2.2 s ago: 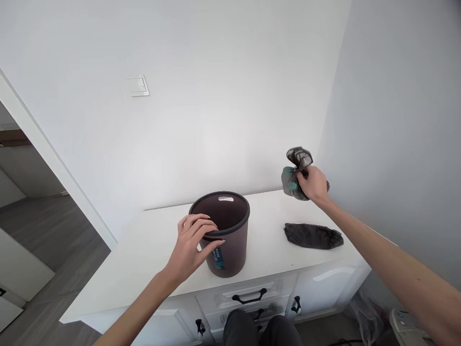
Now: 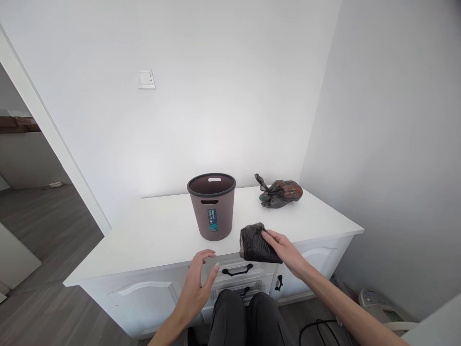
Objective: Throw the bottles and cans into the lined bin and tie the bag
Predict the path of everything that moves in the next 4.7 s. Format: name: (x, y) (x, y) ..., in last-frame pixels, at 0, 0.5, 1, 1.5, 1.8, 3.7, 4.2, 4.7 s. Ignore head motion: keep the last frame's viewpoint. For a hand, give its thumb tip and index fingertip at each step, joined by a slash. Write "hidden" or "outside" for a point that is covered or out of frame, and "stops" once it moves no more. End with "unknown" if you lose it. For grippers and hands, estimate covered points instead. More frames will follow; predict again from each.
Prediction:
black bin liner: (259, 244) (243, 256) (232, 249) (228, 241) (224, 237) (204, 182) (226, 201) (211, 195)
left hand: (217, 265)/(217, 256) (229, 249)/(231, 256) (202, 244)/(200, 254) (211, 240)/(205, 225) (199, 226)/(204, 229) (135, 134)/(149, 126) (210, 185)/(215, 182) (199, 185)/(203, 179)
right hand: (263, 232)/(259, 240) (253, 225)/(251, 218) (249, 222)/(238, 222) (238, 220)/(226, 217) (251, 226)/(238, 227) unknown

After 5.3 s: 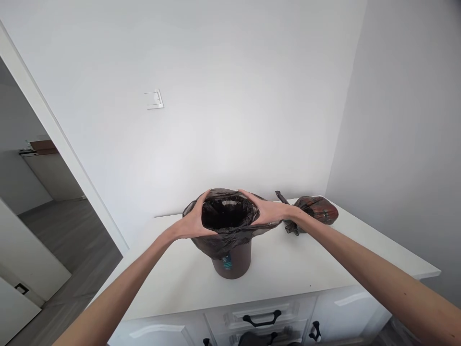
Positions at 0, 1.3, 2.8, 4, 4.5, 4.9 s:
mauve plastic bin: (230, 240) (223, 251) (354, 233) stops
black bin liner: (229, 221) (222, 235) (358, 226) stops
translucent dark trash bag: (312, 211) (312, 211) (312, 211) (312, 211) (312, 211) (296, 215)
left hand: (221, 234)/(212, 189) (188, 277)/(182, 262) (192, 276)/(189, 266) (197, 264)/(196, 252) stops
right hand: (247, 227)/(237, 189) (240, 240)/(234, 230) (308, 279)/(301, 266) (285, 240)/(288, 228) (285, 237)/(287, 225) (285, 238)/(286, 229)

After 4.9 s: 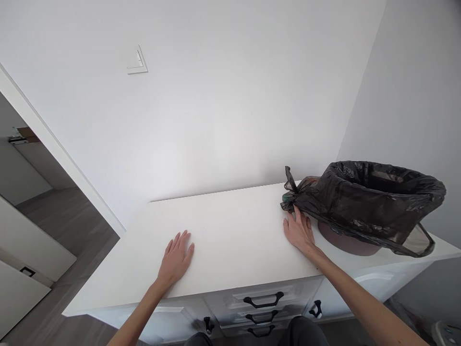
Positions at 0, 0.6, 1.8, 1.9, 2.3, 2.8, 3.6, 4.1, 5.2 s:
translucent dark trash bag: (300, 195) (296, 195) (288, 202) (282, 205) (245, 219) (221, 234) (239, 244) (238, 258) (236, 289)
left hand: (192, 247)/(190, 236) (192, 247)/(190, 235) (193, 248)/(192, 236) (193, 248)/(192, 237) (191, 249)/(191, 239) (198, 253)/(203, 243) (215, 236)/(220, 233) (221, 251)/(222, 244) (206, 250)/(219, 248)
right hand: (286, 220)/(287, 212) (286, 222)/(283, 212) (280, 217)/(279, 209) (275, 220)/(273, 213) (249, 237)/(246, 230) (236, 248)/(233, 237) (252, 250)/(251, 255) (250, 264)/(247, 253) (244, 298)/(246, 302)

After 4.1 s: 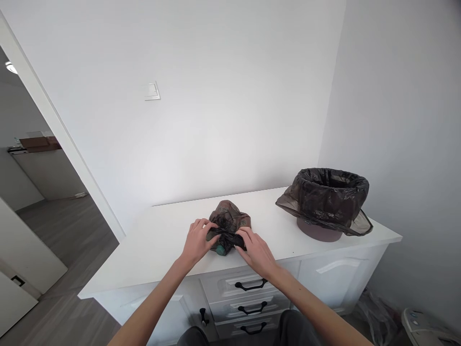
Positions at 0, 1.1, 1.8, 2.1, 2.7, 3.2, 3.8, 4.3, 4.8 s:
translucent dark trash bag: (228, 228) (227, 237) (221, 257) (220, 246) (229, 249) (226, 237) (226, 242) stops
clear bottle with teal cap: hidden hidden hidden hidden hidden (215, 234) (153, 227) (160, 218) (159, 220)
left hand: (217, 234)/(218, 229) (205, 231)/(216, 229) (198, 236)/(195, 227) (214, 264)/(214, 265) (218, 251)/(224, 245) (197, 231)/(199, 232) (150, 211)/(146, 214) (159, 197)/(154, 201) (155, 198)/(141, 192)
right hand: (239, 244)/(237, 236) (234, 263)/(235, 267) (241, 289)/(226, 275) (234, 275)/(219, 257) (241, 257)/(230, 236) (236, 236)/(234, 220) (244, 238)/(240, 228) (243, 238)/(238, 225) (244, 240)/(239, 224)

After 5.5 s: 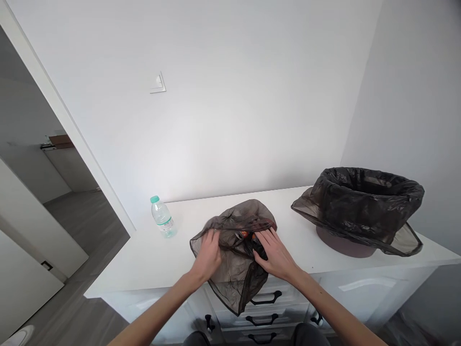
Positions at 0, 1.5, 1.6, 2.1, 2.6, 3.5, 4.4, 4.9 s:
translucent dark trash bag: (236, 248) (230, 242) (228, 243) (228, 240) (230, 239) (234, 232) (229, 240) (230, 239)
clear bottle with teal cap: hidden (134, 238) (136, 235) (142, 234) (141, 227) stops
orange soda can: hidden (242, 236) (242, 236) (242, 236) (242, 236) (243, 226) (168, 243) (168, 238)
left hand: (217, 245)/(225, 230) (127, 223)/(112, 235) (132, 219)/(120, 228) (138, 215)/(127, 227) (115, 224)/(113, 229) (250, 227)/(241, 214) (173, 238)/(164, 235) (173, 231)/(166, 228)
right hand: (257, 249)/(251, 227) (254, 253)/(249, 230) (255, 252)/(249, 230) (256, 250)/(250, 228) (257, 248)/(251, 227) (255, 243)/(257, 219) (254, 248)/(254, 226) (254, 247)/(254, 225)

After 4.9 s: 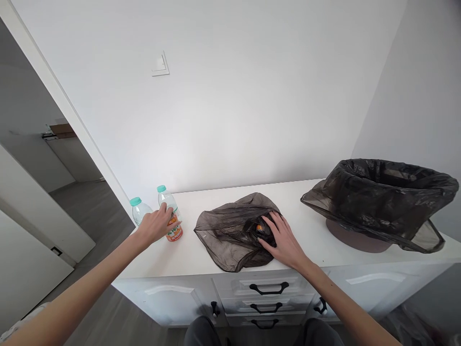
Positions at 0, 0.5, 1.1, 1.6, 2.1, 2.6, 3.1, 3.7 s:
translucent dark trash bag: (237, 230) (238, 227) (238, 224) (246, 225) (243, 233) (241, 232) (242, 231) (244, 247)
orange soda can: (260, 228) (260, 228) (261, 216) (249, 224) (141, 265) (147, 248) (154, 243) (154, 243)
left hand: (178, 221)/(170, 218) (234, 236)/(235, 237) (266, 217)/(255, 215) (253, 229)/(241, 219) (148, 257)/(132, 248) (156, 243)/(136, 236) (170, 272)/(156, 265) (249, 263)/(254, 247)
right hand: (262, 238)/(262, 216) (263, 239)/(264, 214) (272, 239)/(269, 210) (278, 233)/(274, 211) (276, 237)/(272, 216) (276, 238)/(271, 215) (276, 235)/(273, 212) (273, 279)/(266, 239)

